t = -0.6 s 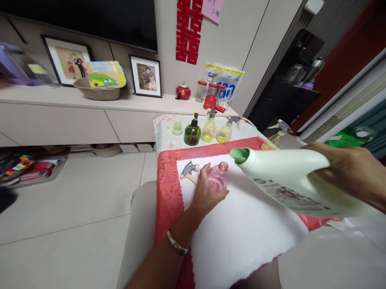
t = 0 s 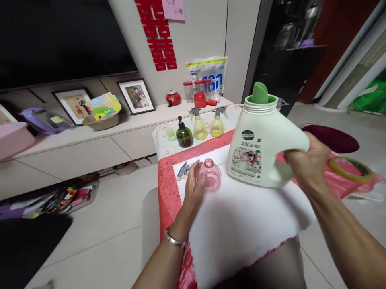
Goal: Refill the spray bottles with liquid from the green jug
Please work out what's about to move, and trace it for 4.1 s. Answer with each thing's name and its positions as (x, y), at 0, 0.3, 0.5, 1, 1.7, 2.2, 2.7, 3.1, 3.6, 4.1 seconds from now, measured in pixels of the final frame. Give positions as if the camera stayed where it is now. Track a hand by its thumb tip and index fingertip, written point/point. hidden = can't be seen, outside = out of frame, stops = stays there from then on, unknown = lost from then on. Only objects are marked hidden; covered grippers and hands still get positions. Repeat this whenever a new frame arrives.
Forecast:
large pale green detergent jug: (263, 143) (264, 151) (265, 152) (260, 154) stops
grey and pink trigger spray head: (183, 170) (183, 170) (183, 170) (183, 170) (185, 167) (158, 159) (125, 122) (159, 110) (189, 127) (200, 149)
left hand: (205, 174)/(199, 161) (195, 171)/(197, 163) (192, 168)/(193, 162) (175, 170)/(174, 165) (185, 172)/(182, 170) (168, 160)/(161, 162) (137, 126)/(132, 130) (171, 120)/(164, 117) (196, 135)/(193, 132) (205, 155)/(205, 150)
right hand: (285, 149)/(285, 143) (275, 155)/(275, 147) (275, 154)/(274, 148) (276, 155)/(278, 146) (276, 155)/(277, 146) (270, 159)/(274, 155) (275, 193)/(281, 184) (245, 199)/(242, 195) (240, 197)/(237, 193) (222, 174)/(220, 164)

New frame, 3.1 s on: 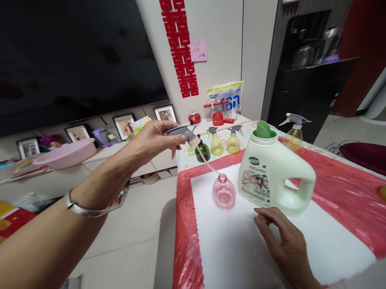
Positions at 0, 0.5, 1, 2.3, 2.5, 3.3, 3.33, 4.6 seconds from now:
grey and pink trigger spray head: (183, 134) (205, 146) (214, 164) (214, 167) (214, 167) (217, 169) (217, 169) (220, 167)
left hand: (191, 140)/(186, 138) (210, 152)/(208, 149) (218, 170)/(219, 165) (217, 193)/(215, 182) (219, 194)/(215, 181) (221, 176)/(224, 175) (221, 175)/(224, 175) (231, 188)/(225, 175)
right hand: (259, 219)/(256, 213) (253, 215)/(249, 210) (234, 189)/(232, 179) (224, 166)/(225, 170) (224, 166)/(225, 171) (227, 170)/(227, 173) (227, 170)/(227, 173) (223, 175)/(230, 177)

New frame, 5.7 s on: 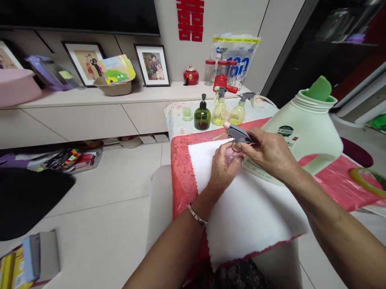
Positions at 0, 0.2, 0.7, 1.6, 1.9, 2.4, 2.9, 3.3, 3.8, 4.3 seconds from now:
pink translucent spray bottle: (232, 157) (232, 158) (231, 157) (230, 157) (229, 159) (229, 158) (229, 158) (226, 160) (229, 161) (227, 167)
left hand: (240, 157)/(236, 144) (241, 157)/(236, 144) (243, 156)/(234, 141) (241, 156)/(236, 142) (238, 156)/(235, 145) (238, 156)/(234, 143) (238, 155)/(234, 144) (233, 155)/(229, 145) (238, 151)/(230, 143) (239, 148)/(231, 143)
right hand: (240, 145)/(246, 146) (238, 147)/(245, 146) (236, 148)/(240, 144) (236, 147)/(236, 142) (231, 147)/(237, 143) (232, 148)/(237, 143) (236, 147)/(233, 143) (230, 148)/(229, 143) (228, 150)/(233, 147) (227, 154)/(234, 145)

